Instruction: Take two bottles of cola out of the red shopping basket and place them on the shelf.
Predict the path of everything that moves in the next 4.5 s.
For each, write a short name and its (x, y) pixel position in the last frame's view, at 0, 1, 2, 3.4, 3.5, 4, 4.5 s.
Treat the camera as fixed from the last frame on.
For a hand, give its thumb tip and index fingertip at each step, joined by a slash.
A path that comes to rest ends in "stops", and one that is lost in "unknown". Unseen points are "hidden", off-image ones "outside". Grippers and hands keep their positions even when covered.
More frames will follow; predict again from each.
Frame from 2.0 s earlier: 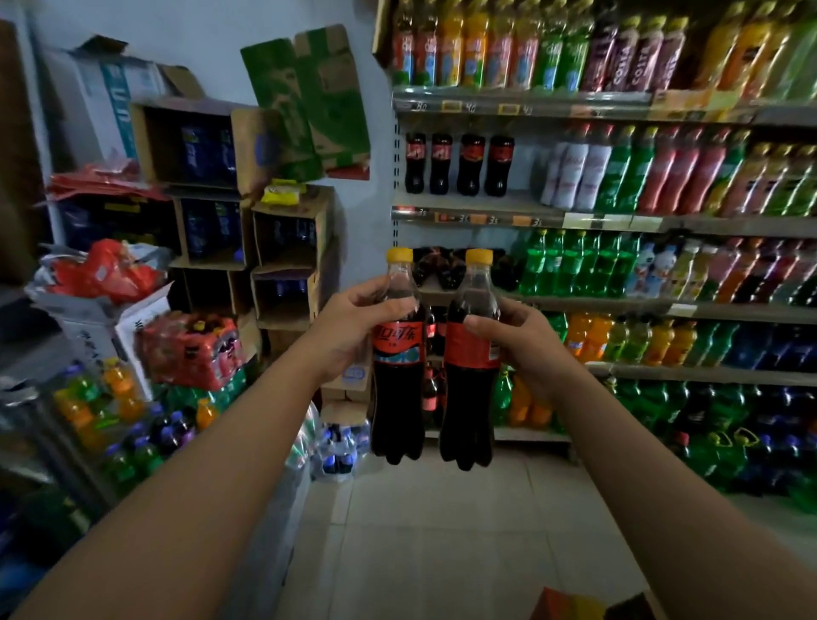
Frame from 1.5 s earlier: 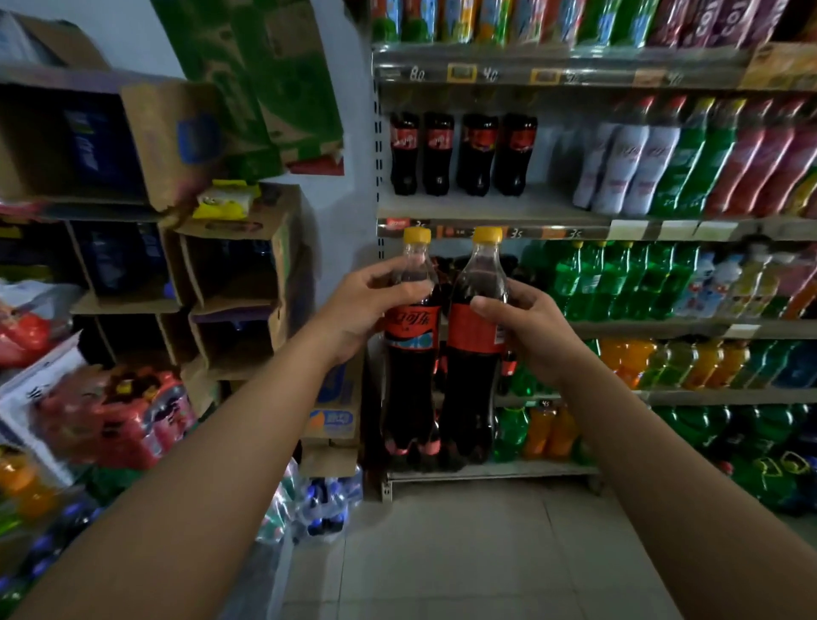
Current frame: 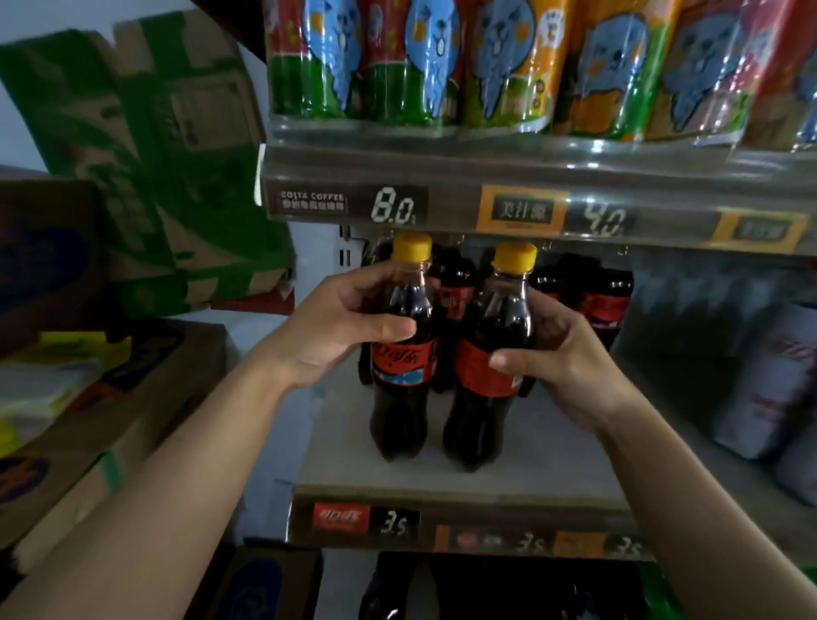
cola bottle with red and blue label: (403, 355) (395, 343) (384, 336) stops
cola bottle with red and yellow label: (489, 360) (489, 343) (474, 341) (462, 338) stops
left hand: (415, 335)/(430, 277) (405, 390)/(398, 337) (393, 381)/(383, 340) (394, 380)/(371, 343) (395, 381)/(372, 344) (392, 379)/(373, 339) (378, 369)/(355, 327)
right hand: (483, 372)/(480, 297) (449, 388)/(490, 336) (443, 397)/(466, 353) (430, 388)/(465, 352) (426, 389)/(466, 355) (424, 391)/(468, 356) (448, 371)/(487, 339)

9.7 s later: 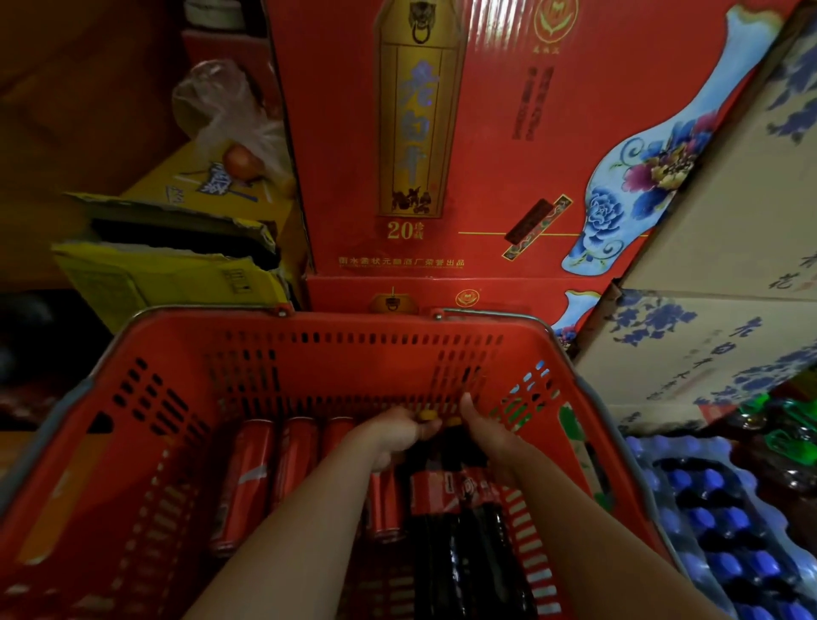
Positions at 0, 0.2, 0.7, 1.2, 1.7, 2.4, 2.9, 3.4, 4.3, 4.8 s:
cola bottle with red and white label: (437, 511) (431, 514) (442, 530) (436, 536) (341, 526) hidden hidden hidden hidden hidden
cola bottle with red and white label: (485, 511) (482, 512) (502, 527) (496, 535) (448, 505) hidden hidden hidden hidden hidden
left hand: (442, 426)/(441, 417) (433, 423)/(434, 421) (443, 498)/(454, 448) (446, 511)/(447, 437) (389, 420)/(388, 357) unknown
right hand: (459, 381)/(451, 394) (453, 379)/(447, 388) (465, 485)/(456, 424) (476, 520)/(469, 425) (450, 440)/(447, 379) unknown

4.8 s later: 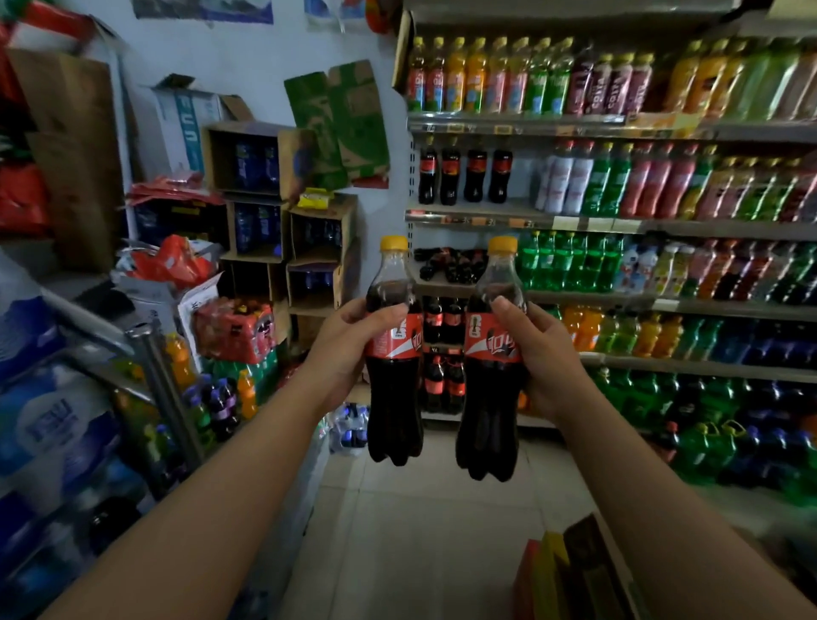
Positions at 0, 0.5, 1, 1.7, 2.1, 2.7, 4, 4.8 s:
cola bottle with red and white label: (394, 352) (417, 246) (448, 218) (467, 160) (473, 163) (476, 169) stops
cola bottle with red and white label: (492, 358) (461, 250) (478, 213) (489, 159) (490, 163) (498, 169) (504, 174) (505, 174)
left hand: (409, 316)/(404, 302) (426, 234)/(426, 232) (455, 211)/(453, 207) (470, 159)/(470, 147) (477, 172)/(478, 154) (478, 167)/(477, 160) (480, 193)/(471, 182) (479, 192)/(473, 182)
right hand: (491, 306)/(483, 305) (462, 229)/(461, 230) (480, 199)/(478, 202) (491, 153)/(492, 144) (491, 170)/(493, 151) (496, 170)/(500, 156) (495, 193)/(503, 182) (497, 192)/(502, 183)

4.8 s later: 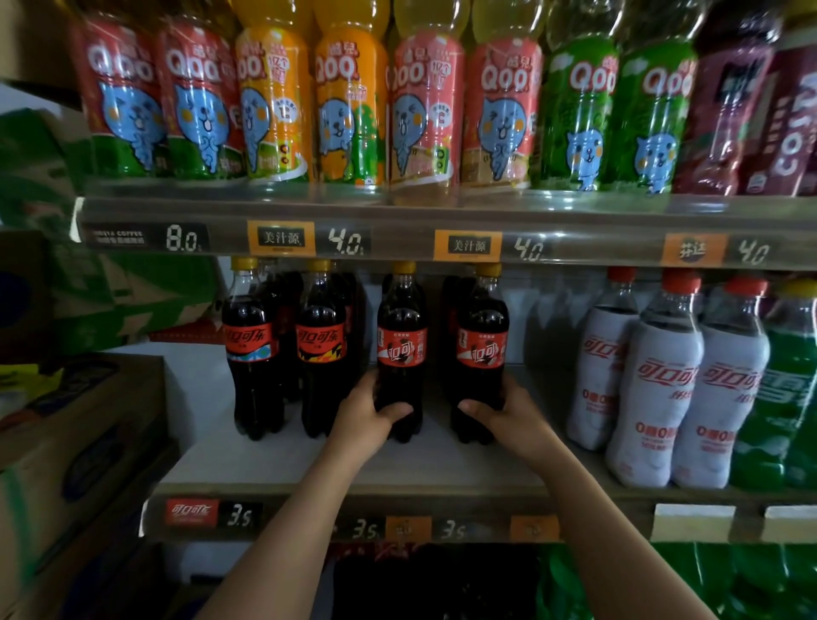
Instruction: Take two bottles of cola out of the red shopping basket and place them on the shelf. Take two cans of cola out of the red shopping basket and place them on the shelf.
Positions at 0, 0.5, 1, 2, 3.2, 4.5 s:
cola bottle with red and white label: (401, 353) (401, 353) (403, 352) (380, 408) stops
cola bottle with red and white label: (480, 354) (479, 354) (479, 352) (483, 388) stops

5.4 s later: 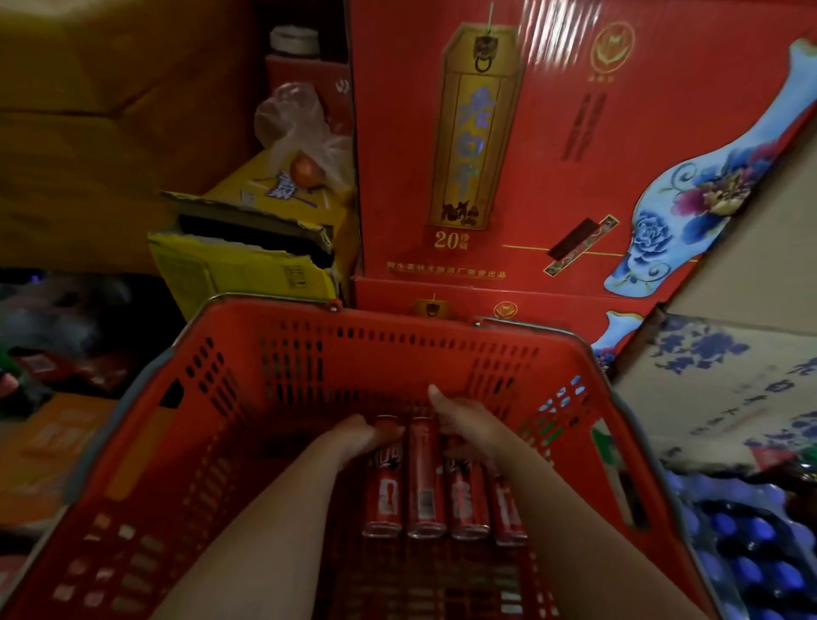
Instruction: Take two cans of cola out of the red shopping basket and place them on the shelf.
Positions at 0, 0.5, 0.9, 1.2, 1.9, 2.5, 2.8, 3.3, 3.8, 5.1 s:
slim red cola can: (384, 478) (349, 458) (293, 450) (308, 427) (41, 501) hidden hidden hidden hidden hidden
slim red cola can: (425, 477) (425, 477) (406, 481) (400, 453) (267, 478) hidden hidden hidden hidden hidden
left hand: (419, 423)/(388, 433) (368, 418)/(354, 422) (314, 412)/(314, 407) (333, 385)/(332, 382) outside unknown
right hand: (430, 384)/(426, 402) (405, 409)/(414, 417) (371, 452)/(400, 450) (379, 427)/(382, 419) (226, 365)/(190, 356) unknown

